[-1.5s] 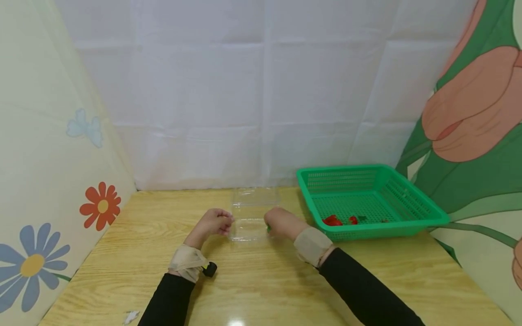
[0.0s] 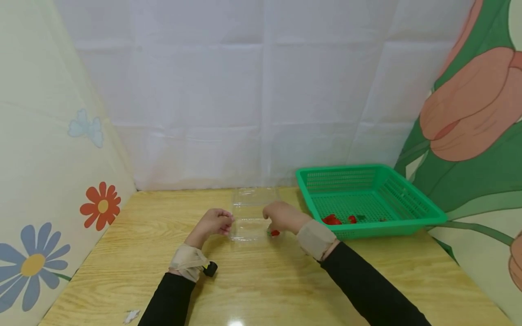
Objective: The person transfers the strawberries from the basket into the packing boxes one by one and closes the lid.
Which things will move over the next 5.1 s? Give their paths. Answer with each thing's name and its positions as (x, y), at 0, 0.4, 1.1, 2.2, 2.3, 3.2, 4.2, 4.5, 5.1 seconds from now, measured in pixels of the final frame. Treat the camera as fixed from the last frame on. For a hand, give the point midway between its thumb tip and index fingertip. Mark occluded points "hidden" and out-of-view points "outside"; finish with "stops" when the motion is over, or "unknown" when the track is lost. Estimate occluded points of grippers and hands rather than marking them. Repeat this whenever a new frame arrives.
large red strawberry: (331, 219) (331, 219) (331, 219) (331, 219) (331, 219) (332, 209) (266, 200) (255, 212) (256, 225)
right hand: (279, 226) (293, 212) (338, 209) (347, 221) (347, 221) (344, 212) (280, 204) (269, 215) (270, 228)

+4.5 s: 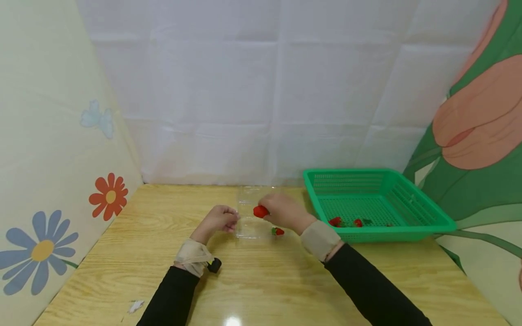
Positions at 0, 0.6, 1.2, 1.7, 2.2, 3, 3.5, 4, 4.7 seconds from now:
large red strawberry: (260, 211) (260, 224) (260, 228) stops
right hand: (274, 215) (274, 227) (273, 231) (271, 230) (279, 214) (328, 192) (344, 206) (346, 213) (345, 221)

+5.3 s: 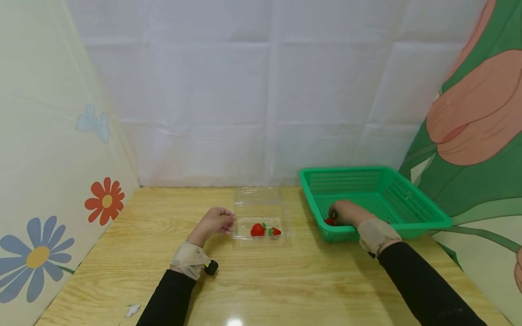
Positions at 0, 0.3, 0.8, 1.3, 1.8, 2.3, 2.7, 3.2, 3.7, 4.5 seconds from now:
small red strawberry: (331, 218) (332, 217) (334, 216) (334, 216) (335, 208) (313, 193) (276, 207) (269, 217) (267, 220) (267, 224)
right hand: (343, 222) (343, 222) (343, 218) (343, 221) (342, 210) (321, 197) (285, 212) (277, 221) (279, 225) (281, 223)

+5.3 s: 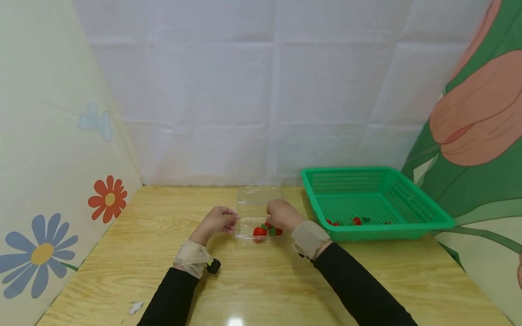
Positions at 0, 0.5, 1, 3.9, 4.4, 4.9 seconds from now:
small red strawberry: (356, 221) (356, 221) hidden hidden (352, 214) (326, 195)
right hand: (282, 221) (294, 197) (335, 199) (358, 221) (358, 210) (331, 192)

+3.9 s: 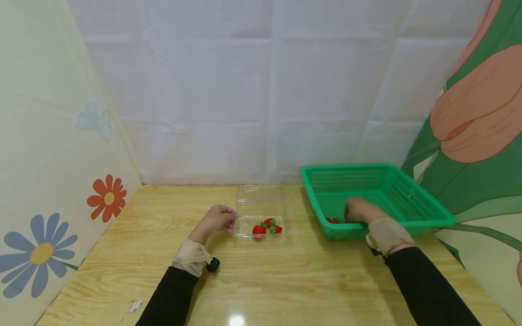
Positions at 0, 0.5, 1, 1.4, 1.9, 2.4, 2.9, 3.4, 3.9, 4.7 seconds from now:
small red strawberry: hidden (351, 212) (325, 193) (291, 195) (267, 208) (264, 215) (263, 217) stops
right hand: (357, 219) (357, 208) (331, 190) (296, 196) (273, 207) (270, 214) (269, 217) (268, 221) (269, 219) (272, 202)

